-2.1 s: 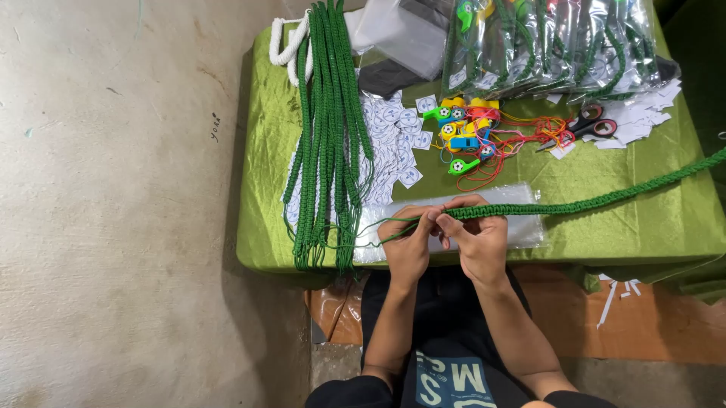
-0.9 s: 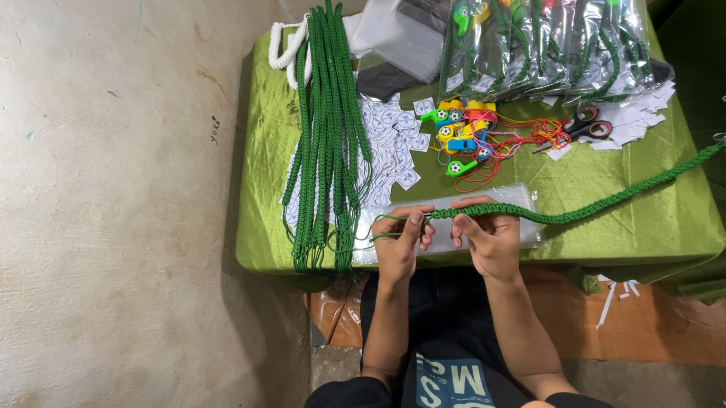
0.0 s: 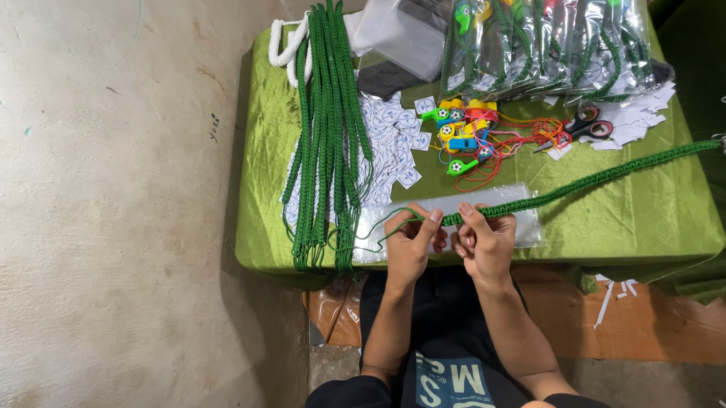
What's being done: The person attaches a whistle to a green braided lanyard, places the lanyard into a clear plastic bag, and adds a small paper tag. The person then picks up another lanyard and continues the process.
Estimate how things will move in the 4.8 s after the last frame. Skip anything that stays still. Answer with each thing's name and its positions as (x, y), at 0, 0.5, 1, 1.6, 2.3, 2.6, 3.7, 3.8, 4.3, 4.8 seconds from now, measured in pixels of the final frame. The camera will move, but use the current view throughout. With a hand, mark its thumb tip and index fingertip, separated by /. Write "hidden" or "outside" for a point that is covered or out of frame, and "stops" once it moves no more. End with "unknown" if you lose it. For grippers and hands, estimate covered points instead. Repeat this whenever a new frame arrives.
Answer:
green braided lanyard: (567, 189) (565, 183) (562, 182) (558, 186) (547, 188) (541, 191) (526, 195) (526, 195) (516, 200) (508, 202)
left hand: (438, 211)/(440, 228) (438, 210)/(452, 226) (429, 208)/(444, 227) (430, 208)/(440, 235) (430, 205)/(440, 237) (421, 206)/(432, 239) (405, 203)/(419, 234) (401, 204)/(417, 234) (425, 207)/(433, 240) (405, 205)/(419, 236)
right hand: (466, 204)/(467, 236) (442, 214)/(443, 213) (460, 207)/(445, 209) (450, 213)/(441, 210) (458, 206)/(441, 205) (458, 206)/(446, 205) (488, 196)/(463, 198) (489, 196)/(462, 196) (464, 205)/(450, 204) (490, 196)/(456, 199)

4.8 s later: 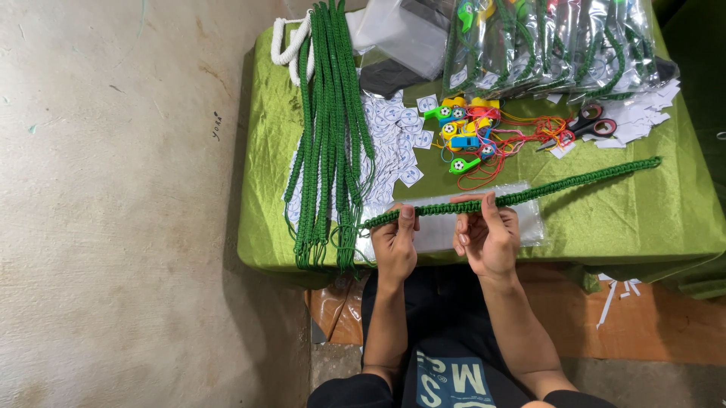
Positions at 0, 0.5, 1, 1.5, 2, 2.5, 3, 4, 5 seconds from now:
green braided lanyard: (508, 201) (489, 209) (483, 202) (477, 203) (482, 214) (478, 205) (473, 204) (448, 203) (442, 206)
left hand: (405, 204)/(419, 235) (427, 208)/(435, 235) (411, 204)/(427, 232) (416, 207)/(429, 237) (430, 211)/(435, 240) (415, 206)/(429, 234) (406, 204)/(424, 230) (373, 200)/(392, 196) (399, 201)/(399, 178)
right hand: (491, 194)/(456, 198) (456, 209)/(443, 209) (483, 195)/(463, 200) (502, 193)/(479, 196) (447, 215)/(442, 211) (470, 199)/(458, 203) (476, 197)/(461, 199) (474, 196)/(461, 194) (448, 204)/(434, 197)

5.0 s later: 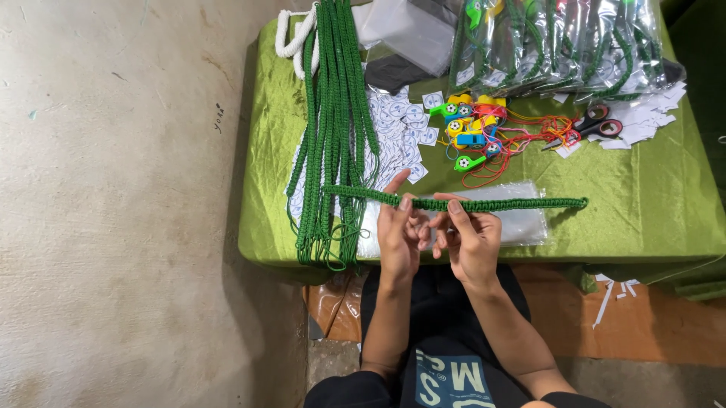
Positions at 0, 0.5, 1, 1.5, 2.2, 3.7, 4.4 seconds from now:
green braided lanyard: (447, 205) (449, 205) (445, 206) (443, 205) (449, 203) (409, 192) (410, 192)
left hand: (404, 199)/(404, 176) (415, 201)/(433, 200) (407, 200)/(428, 199) (401, 199)/(424, 197) (397, 201)/(419, 196) (429, 208)/(425, 207) (425, 188)/(427, 176)
right hand: (453, 203)/(439, 196) (471, 197)/(452, 197) (481, 198)/(464, 201) (486, 195)/(470, 201) (508, 192)/(488, 197) (449, 193)/(432, 190) (457, 183)/(439, 180)

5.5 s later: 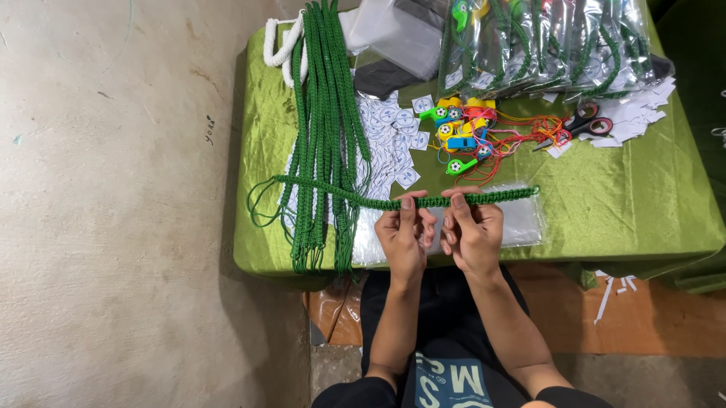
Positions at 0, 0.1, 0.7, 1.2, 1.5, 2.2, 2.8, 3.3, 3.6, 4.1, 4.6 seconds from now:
green braided lanyard: (399, 205) (399, 204) (392, 206) (391, 207) (385, 208) (381, 208) (379, 188) (373, 198) (367, 208) (364, 213) (333, 202)
left hand: (407, 200)/(423, 194) (400, 199)/(417, 194) (409, 199)/(426, 197) (424, 199)/(436, 196) (408, 201)/(423, 199) (400, 201)/(417, 200) (445, 231)/(436, 228) (458, 197)/(459, 181) (454, 199)/(444, 199) (440, 227)/(433, 217) (414, 207)/(406, 208)
right hand: (459, 194)/(445, 196) (467, 192)/(446, 196) (476, 192)/(455, 196) (479, 195)/(454, 196) (477, 195)/(461, 195) (495, 195)/(477, 194) (504, 206)/(465, 201) (490, 215)/(474, 197) (489, 252)/(482, 191) (489, 230)/(476, 184) (489, 216)/(481, 175)

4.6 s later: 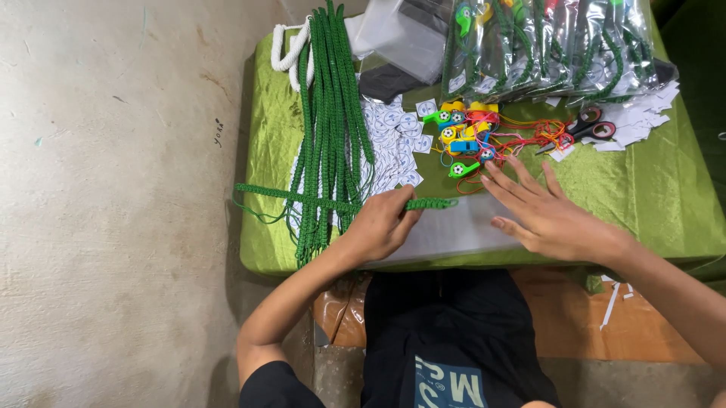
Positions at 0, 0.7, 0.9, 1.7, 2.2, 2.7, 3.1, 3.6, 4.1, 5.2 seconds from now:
green braided lanyard: (338, 205) (352, 175) (350, 173) (347, 178) (347, 175) (348, 173) (348, 173) (349, 171) (348, 169) (349, 177)
blue whistle with red cord: (464, 146) (455, 125) (452, 119) (413, 100) (498, 144) (565, 179) (578, 183) (607, 190) (606, 189) (524, 179)
left hand: (419, 211)/(410, 212) (449, 146)/(446, 133) (435, 128)/(437, 126) (401, 112)/(405, 102) (425, 125)/(428, 126) (448, 151)/(448, 169) (436, 143)/(445, 148) (443, 152)/(456, 138) (447, 161)/(457, 151) (440, 142)/(456, 144)
right hand: (494, 220)/(486, 179) (462, 147)/(458, 130) (467, 143)/(463, 119) (673, 35)/(665, 38) unknown

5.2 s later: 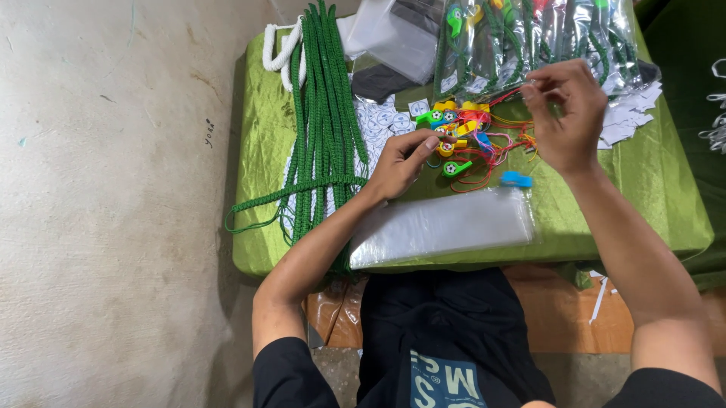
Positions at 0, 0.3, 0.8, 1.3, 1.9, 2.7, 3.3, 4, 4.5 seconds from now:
blue whistle with red cord: (516, 180) (434, 172) (434, 146) (449, 144) (449, 156) (449, 132) (455, 155) (446, 165) (454, 172)
left hand: (433, 144)/(448, 145) (425, 145)/(438, 149) (427, 141)/(434, 137) (433, 142)/(436, 150) (423, 140)/(432, 150) (432, 139)/(435, 130) (446, 151)/(449, 142) (447, 153)/(447, 148) (446, 157)/(448, 150)
right hand: (521, 87)/(529, 79) (605, 41)/(623, 25) (666, 32)/(694, 15) (558, 72)/(568, 72) (461, 145)/(455, 142) (454, 158)/(442, 154) (476, 140)/(468, 145) (469, 146)/(462, 150) (455, 155)/(454, 148)

